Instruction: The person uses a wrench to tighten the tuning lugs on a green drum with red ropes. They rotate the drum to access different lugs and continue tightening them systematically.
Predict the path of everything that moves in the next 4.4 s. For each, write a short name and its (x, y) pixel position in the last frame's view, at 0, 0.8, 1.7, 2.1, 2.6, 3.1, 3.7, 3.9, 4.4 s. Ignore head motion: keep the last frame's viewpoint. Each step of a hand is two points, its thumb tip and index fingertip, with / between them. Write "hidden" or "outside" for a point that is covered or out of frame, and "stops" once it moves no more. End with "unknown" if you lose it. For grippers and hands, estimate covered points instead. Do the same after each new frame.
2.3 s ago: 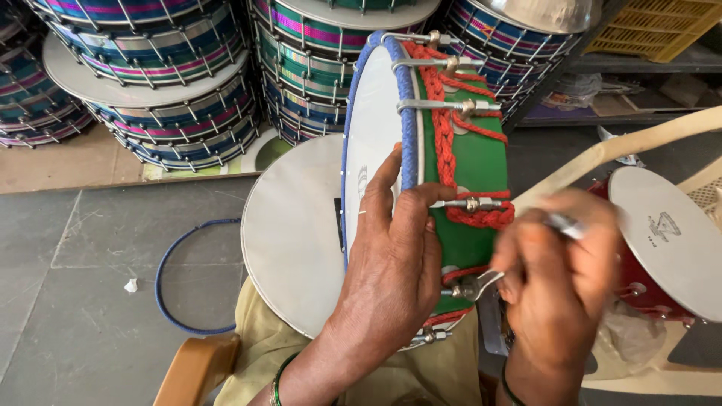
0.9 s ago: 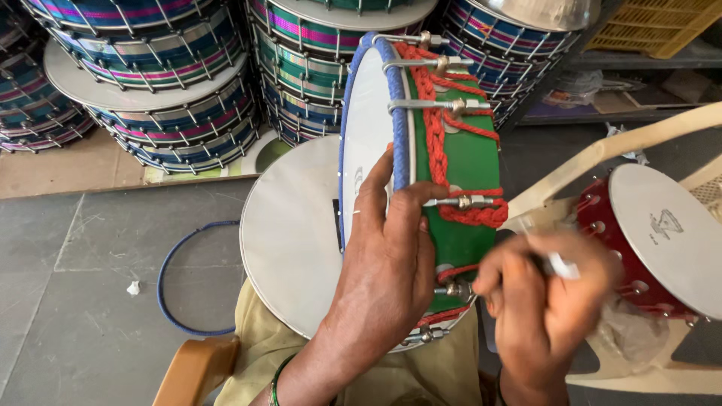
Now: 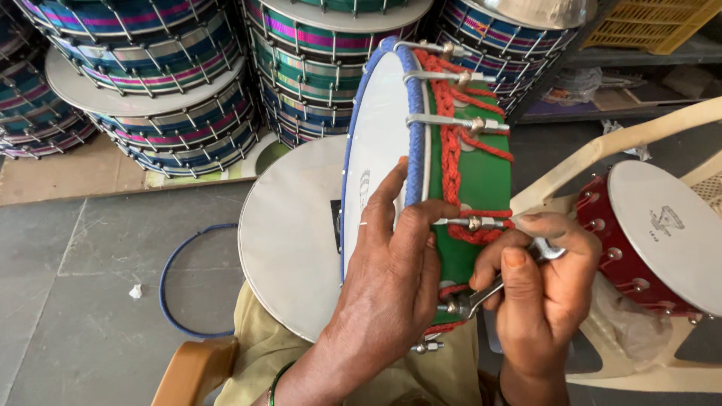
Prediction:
green drum with red ropes: (426, 189) (407, 184) (408, 205) (414, 208) (414, 204) (414, 211) stops
silver open-ended wrench: (513, 275) (521, 281) (547, 290) (503, 205) (534, 292) (596, 308) (521, 236) (546, 295) (549, 227)
left hand: (424, 245)/(444, 203) (397, 216)/(410, 165) (394, 255)/(416, 218) (398, 279)/(420, 247) (398, 282)/(421, 249) (398, 284)/(421, 255) (396, 287)/(417, 259) stops
right hand: (518, 254)/(538, 227) (516, 268)/(557, 262) (534, 309)/(588, 286) (519, 179)/(530, 144) (503, 270)/(509, 242) (587, 268)/(620, 231) (519, 209)/(541, 171) (553, 288)/(601, 249) (571, 205)/(592, 154)

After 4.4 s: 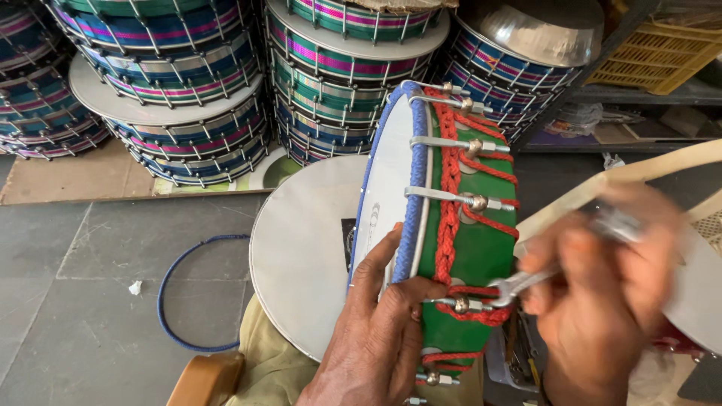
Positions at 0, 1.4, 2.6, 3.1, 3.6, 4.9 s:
silver open-ended wrench: (564, 259) (523, 258) (546, 288) (558, 351) (555, 278) (518, 253)
right hand: (585, 240)/(605, 194) (530, 228)/(551, 187) (533, 267)/(567, 224) (514, 338)/(524, 306) (560, 256)/(594, 213) (516, 230)/(530, 181)

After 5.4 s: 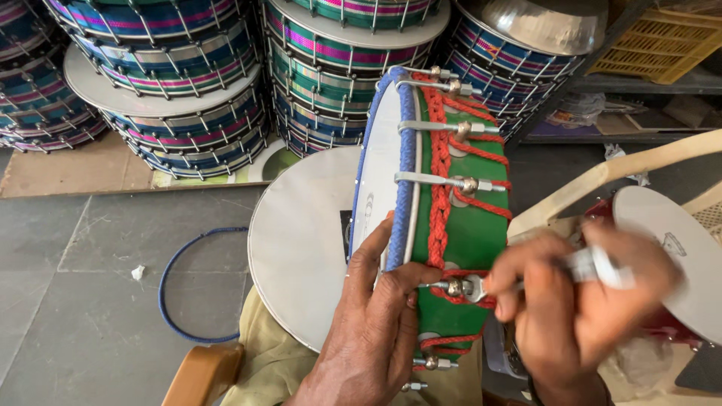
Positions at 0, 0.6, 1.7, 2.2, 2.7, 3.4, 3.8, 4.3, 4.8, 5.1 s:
green drum with red ropes: (429, 226) (431, 231) (427, 233) (430, 232) (431, 229) (443, 249) (437, 257) (425, 268) (430, 313) (425, 313)
silver open-ended wrench: (544, 275) (546, 306) (528, 256) (523, 248) (545, 308) (535, 261) (515, 265) (517, 313) outside (589, 390)
left hand: (406, 301)/(434, 273) (413, 303)/(441, 273) (410, 304)/(437, 276) (411, 305)/(438, 274) (413, 298)/(443, 269) (407, 318)/(396, 261) (455, 48)/(447, 17) (461, 117)/(434, 124) (460, 214)/(452, 196) (452, 222)/(446, 202)
right hand: (517, 259)/(536, 216) (535, 300)/(571, 272) (539, 227)/(564, 183) (520, 216)/(537, 176) (557, 300)/(602, 280) (538, 239)/(555, 193) (517, 241)/(531, 193) (525, 296)/(544, 252) outside (576, 395)/(574, 403)

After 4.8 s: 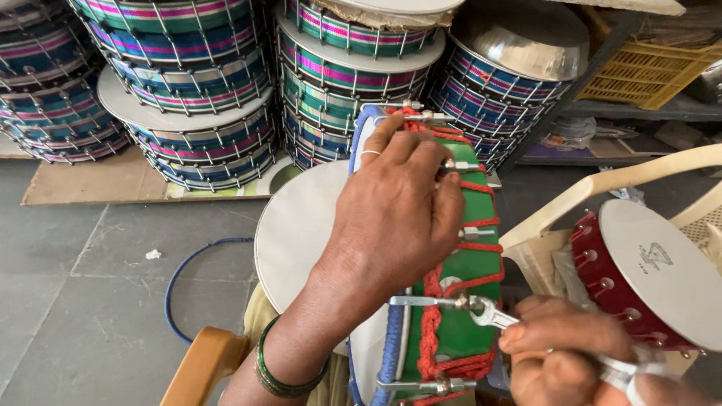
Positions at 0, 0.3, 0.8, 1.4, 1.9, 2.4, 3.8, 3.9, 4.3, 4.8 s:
silver open-ended wrench: (558, 347) (557, 331) (561, 318) (582, 315) (551, 290) (617, 331) (555, 327) (551, 342) (536, 266) (597, 371)
left hand: (445, 176)/(440, 164) (439, 183)/(435, 169) (456, 193)/(443, 173) (451, 191)/(446, 169) (451, 191)/(447, 170) (445, 191)/(445, 166) (437, 177)/(437, 156) (438, 174)/(439, 155) (440, 193)/(440, 165) (431, 183)/(435, 159)
right hand: (577, 362)/(577, 325) (546, 335)/(545, 344) (562, 317)/(621, 298) (587, 303)/(637, 270) (545, 278)/(588, 238) (605, 327)/(679, 289) (551, 336)/(569, 313) (535, 352)/(550, 334) (535, 267)/(520, 256) (589, 374)/(592, 362)

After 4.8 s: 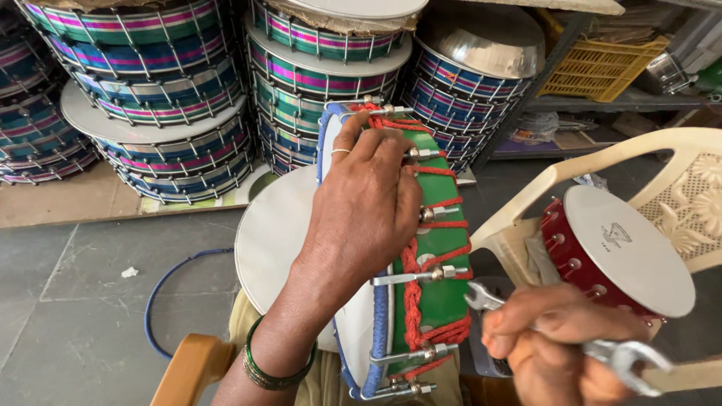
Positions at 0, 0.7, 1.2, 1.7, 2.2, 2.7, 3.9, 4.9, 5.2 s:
silver open-ended wrench: (558, 332) (497, 243) (522, 311) (491, 242) (513, 304) (497, 260) (528, 274) (512, 303) (531, 312)
left hand: (401, 172)/(404, 149) (413, 193)/(415, 161) (408, 176)/(413, 149) (407, 188)/(412, 158) (399, 170)/(405, 146) (397, 185)/(402, 153) (405, 203)/(411, 167) (410, 212)/(416, 168) (409, 208)/(416, 165)
right hand: (551, 336)/(554, 324) (498, 238)/(477, 234) (513, 315)/(516, 298) (491, 235)/(475, 234) (502, 311)/(504, 293) (497, 260)/(484, 249) (494, 276)/(513, 258) (516, 290)/(498, 279) (535, 306)/(512, 292)

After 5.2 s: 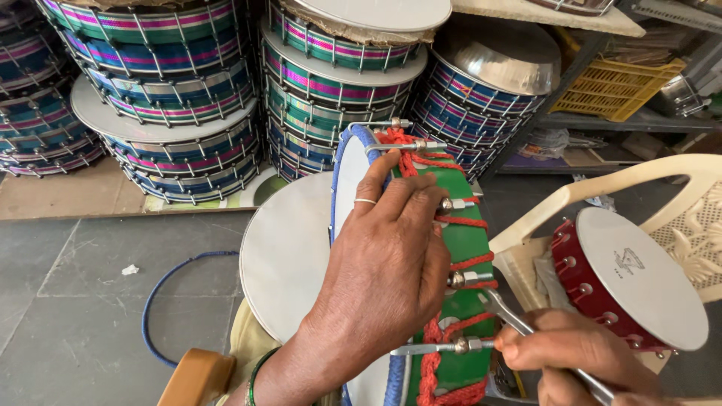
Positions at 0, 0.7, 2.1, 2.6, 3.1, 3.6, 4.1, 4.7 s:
green drum with red ropes: (413, 271) (412, 257) (416, 260) (421, 242) (418, 253) (421, 264) (422, 247) (424, 258)
silver open-ended wrench: (553, 352) (546, 278) (495, 222) (501, 335) (526, 246) (590, 302) (544, 315) (586, 310)
left hand: (430, 240)/(439, 195) (437, 248)/(441, 201) (434, 248)/(444, 202) (427, 251)/(444, 206) (435, 245)/(443, 197) (424, 246)/(433, 208) (428, 261)/(446, 213) (426, 250)/(442, 213)
right hand: (557, 346)/(531, 328) (547, 290)/(566, 248) (498, 207)/(489, 158) (505, 342)/(510, 343) (521, 249)/(543, 205) (590, 305)/(666, 260) (568, 298)/(516, 286) (564, 305)/(563, 279)

